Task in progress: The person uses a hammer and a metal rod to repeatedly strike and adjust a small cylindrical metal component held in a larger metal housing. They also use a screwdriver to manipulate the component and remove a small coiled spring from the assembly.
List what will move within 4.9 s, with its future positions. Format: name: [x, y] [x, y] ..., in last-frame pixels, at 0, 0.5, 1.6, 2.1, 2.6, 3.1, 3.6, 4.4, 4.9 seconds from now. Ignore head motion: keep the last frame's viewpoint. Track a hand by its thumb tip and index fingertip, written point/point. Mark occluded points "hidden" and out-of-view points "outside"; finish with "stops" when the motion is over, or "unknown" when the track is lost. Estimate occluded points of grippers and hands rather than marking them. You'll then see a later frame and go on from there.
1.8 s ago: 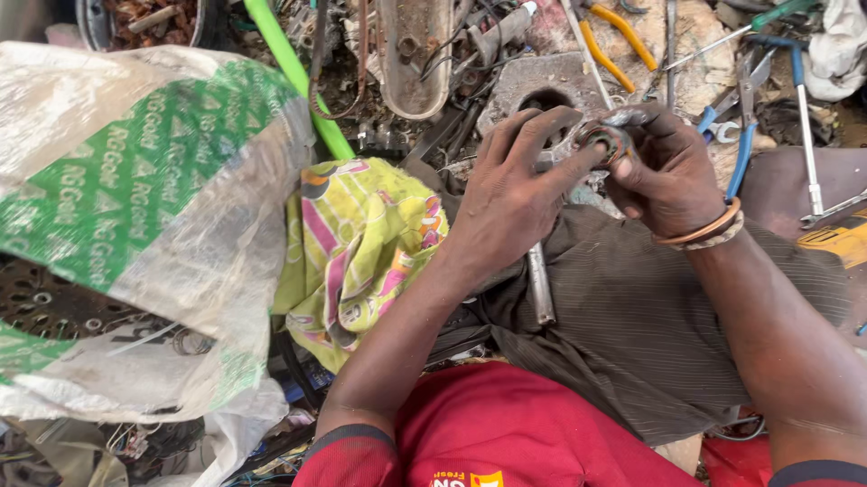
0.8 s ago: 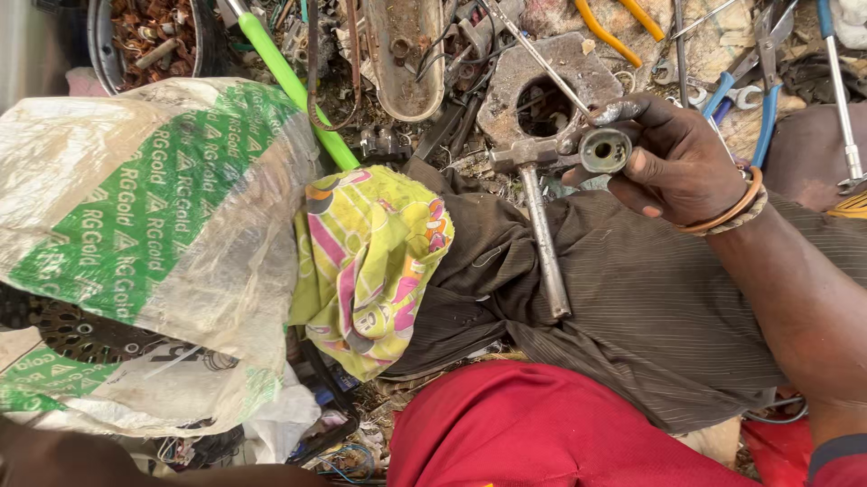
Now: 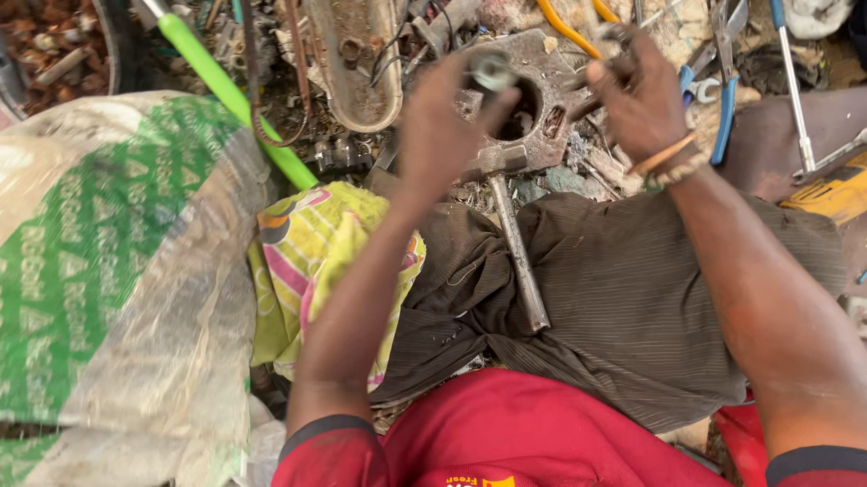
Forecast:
small cylindrical metal component: [490, 73] [457, 87] [459, 80] [457, 81] [461, 79] [455, 85] [454, 88] [460, 80] [465, 80]
steel hammer: [511, 230] [511, 230] [510, 99] [520, 83] [536, 89] [532, 100] [514, 115] [534, 93] [529, 104]
amber-handled screwdriver: [616, 61] [594, 85] stops
left hand: [509, 100]/[490, 63] [462, 106]/[455, 84] [467, 106]/[464, 78] [470, 108]/[457, 81] [468, 108]/[456, 81] [453, 106]/[457, 74] [466, 106]/[456, 74] [467, 105]/[464, 72] [472, 103]/[464, 73]
right hand: [596, 74]/[620, 35] [504, 212]/[534, 202] [509, 129]/[525, 79] [513, 117]/[534, 65] [519, 107]/[541, 71] [512, 115]/[545, 67] [503, 127]/[526, 86] [517, 115]/[542, 67] [509, 120]/[528, 107]

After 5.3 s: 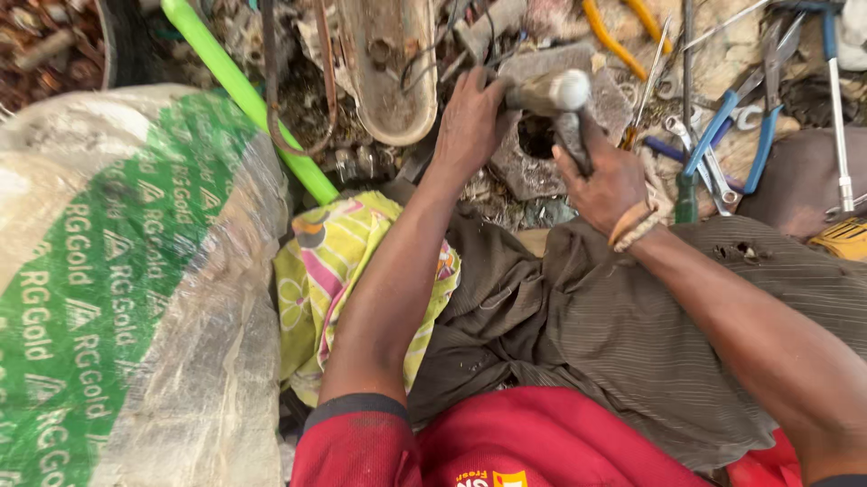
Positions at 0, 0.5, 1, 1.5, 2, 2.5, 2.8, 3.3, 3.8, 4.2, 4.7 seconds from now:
small cylindrical metal component: [512, 96] [519, 99] [509, 99] [540, 85] [534, 88] [531, 137] [563, 161] [539, 137] [521, 119] [509, 108] [492, 92]
steel hammer: [572, 133] [587, 124] [604, 112] [608, 146] [611, 159] stops
left hand: [513, 112]/[509, 78] [515, 118]/[509, 84] [511, 114]/[506, 80] [541, 122]/[544, 66] [539, 111]/[528, 71] [520, 139]/[529, 86] [429, 319]/[426, 279] [482, 478]/[478, 433] [478, 131]/[481, 103] [492, 132]/[501, 92] [494, 116]/[494, 80]
right hand: [561, 150]/[586, 102] [565, 140]/[593, 98] [589, 128]/[604, 99] [591, 136]/[598, 138] [549, 195]/[556, 174] [643, 353]/[656, 332] [689, 373]/[702, 358] [632, 431]/[632, 405] [744, 26]/outside outside [792, 14]/[807, 5]

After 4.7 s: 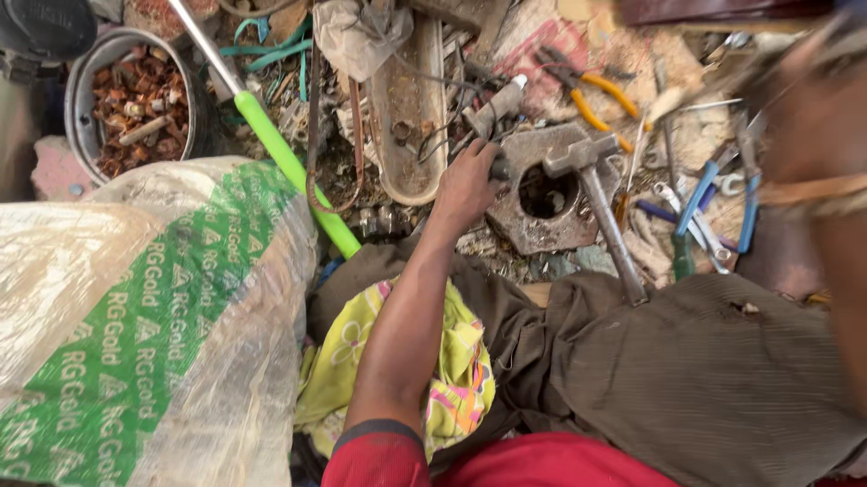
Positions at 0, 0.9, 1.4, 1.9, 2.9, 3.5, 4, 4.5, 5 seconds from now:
steel hammer: [604, 216] [604, 216] [604, 216] [604, 216] hidden [595, 211] [763, 165] [783, 201] [642, 151]
metal rod with collar: [745, 78] [700, 146] [659, 167] [594, 182] [585, 184] [580, 179] [582, 167] [565, 186] [571, 161]
left hand: [502, 187]/[502, 157] [502, 189]/[500, 155] [491, 183]/[499, 153] [500, 186]/[503, 155] [543, 193]/[538, 158] [541, 170]/[537, 171] [542, 165]/[536, 171] [540, 158]/[536, 164] [538, 159]/[536, 166]
right hand: [742, 109]/[755, 101] [720, 178]/[756, 152] [701, 184]/[752, 179] [615, 193]/[644, 192] [593, 186]/[611, 181] [580, 236]/[608, 213] [691, 212]/[696, 222] [712, 234]/[730, 250] [613, 173]/[656, 126]

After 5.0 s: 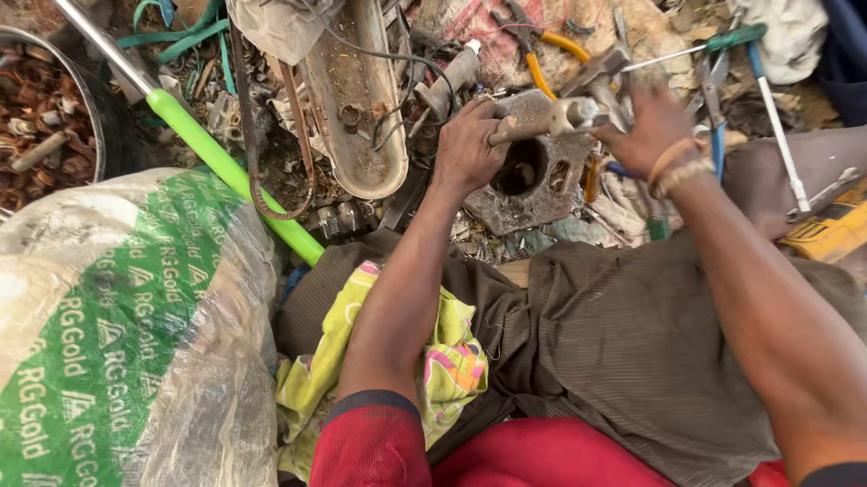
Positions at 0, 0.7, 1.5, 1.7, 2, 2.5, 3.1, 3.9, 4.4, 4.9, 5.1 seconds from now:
steel hammer: [616, 106] [649, 54] [649, 54] [649, 54] [649, 54] [649, 54] hidden hidden hidden [626, 197] [588, 245]
metal rod with collar: [542, 124] [590, 100] [613, 90] [605, 94] [591, 99] [578, 111] [544, 146] [556, 115] [559, 123] [503, 189] [498, 182]
left hand: [506, 126]/[505, 133] [469, 143]/[464, 123] [475, 140]/[481, 105] [482, 140]/[488, 102] [479, 135]/[483, 104] [488, 145]/[484, 107] [515, 126]/[510, 116] [515, 120]/[500, 133] [507, 131]/[501, 122] [503, 121]/[497, 114] [503, 124]/[495, 122]
right hand: [587, 132]/[628, 75] [573, 103]/[583, 93] [583, 99]/[597, 101] [571, 99]/[592, 100] [566, 108]/[578, 104] [548, 120]/[568, 116] [588, 118]/[605, 77] [763, 90]/[739, 94] [810, 194]/[818, 178] [618, 170]/[619, 181] [565, 208]/[576, 208]

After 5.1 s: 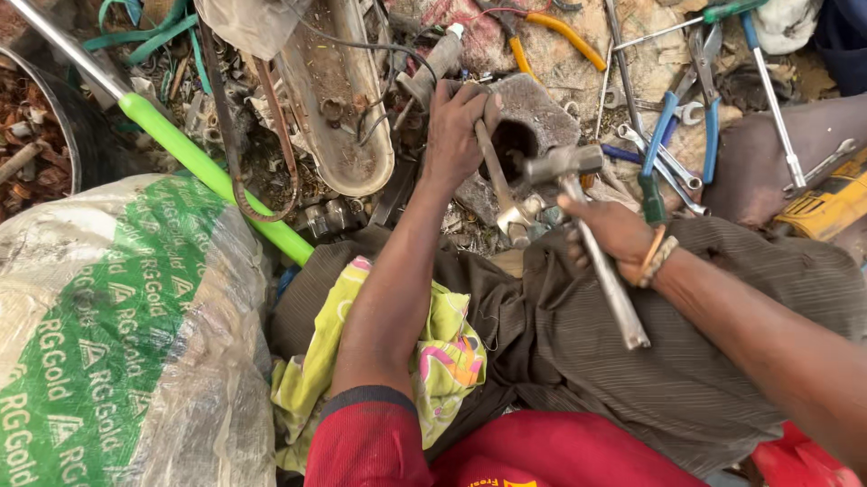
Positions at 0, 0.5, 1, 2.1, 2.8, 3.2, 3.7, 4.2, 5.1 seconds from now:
steel hammer: [591, 237] [582, 242] [582, 242] [582, 242] [582, 242] [582, 242] [545, 238] [553, 252] [571, 282]
metal rod with collar: [497, 176] [526, 172] [592, 107] [582, 106] [558, 124] [547, 129] [552, 117] [553, 103] [543, 107]
left hand: [499, 116]/[491, 114] [503, 121]/[492, 93] [467, 136]/[466, 100] [471, 133]/[473, 99] [493, 134]/[486, 101] [508, 117]/[495, 120] [511, 123]/[501, 121] [511, 113]/[495, 127] [502, 113]/[495, 118]
right hand: [566, 199]/[577, 198] [523, 188]/[508, 167] [582, 112]/[591, 110] [563, 114]/[583, 115] [539, 135]/[541, 110] [531, 145]/[542, 127] [526, 231]/[561, 218] [703, 223]/[738, 220] [546, 260]/[561, 243]

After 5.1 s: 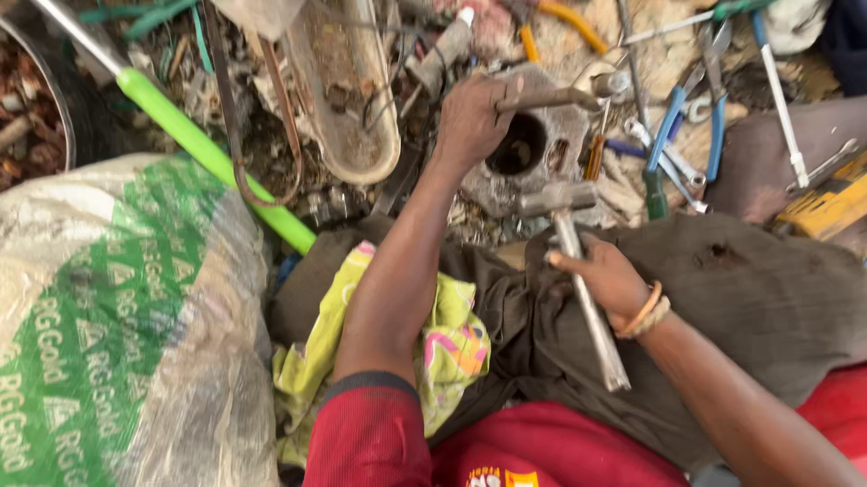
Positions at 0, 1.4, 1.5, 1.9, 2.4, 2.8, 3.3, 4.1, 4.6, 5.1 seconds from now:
small cylindrical metal component: hidden [470, 99] [472, 98] [474, 95] [470, 95] [481, 85] [555, 64] [567, 75] [582, 72] [554, 91]
steel hammer: [578, 271] [553, 265] stops
metal rod with collar: [555, 97] [611, 77] [613, 78] [613, 78] [607, 80] [648, 76] [628, 88] [596, 104] [622, 91] [606, 97]
left hand: [515, 102]/[507, 107] [469, 118]/[474, 81] [471, 118]/[475, 81] [474, 115]/[477, 79] [470, 108]/[482, 80] [492, 109]/[488, 70] [560, 104]/[552, 79] [563, 94]/[548, 81] [514, 95]/[499, 20] [555, 119]/[564, 67]
right hand: [554, 249]/[568, 233] [589, 90]/[669, 47] [589, 90]/[670, 46] [587, 89]/[669, 44] [579, 94]/[653, 49] [618, 76]/[695, 37] [568, 113]/[612, 16] [565, 100]/[584, 51] [569, 98]/[589, 49] [566, 101]/[604, 51]

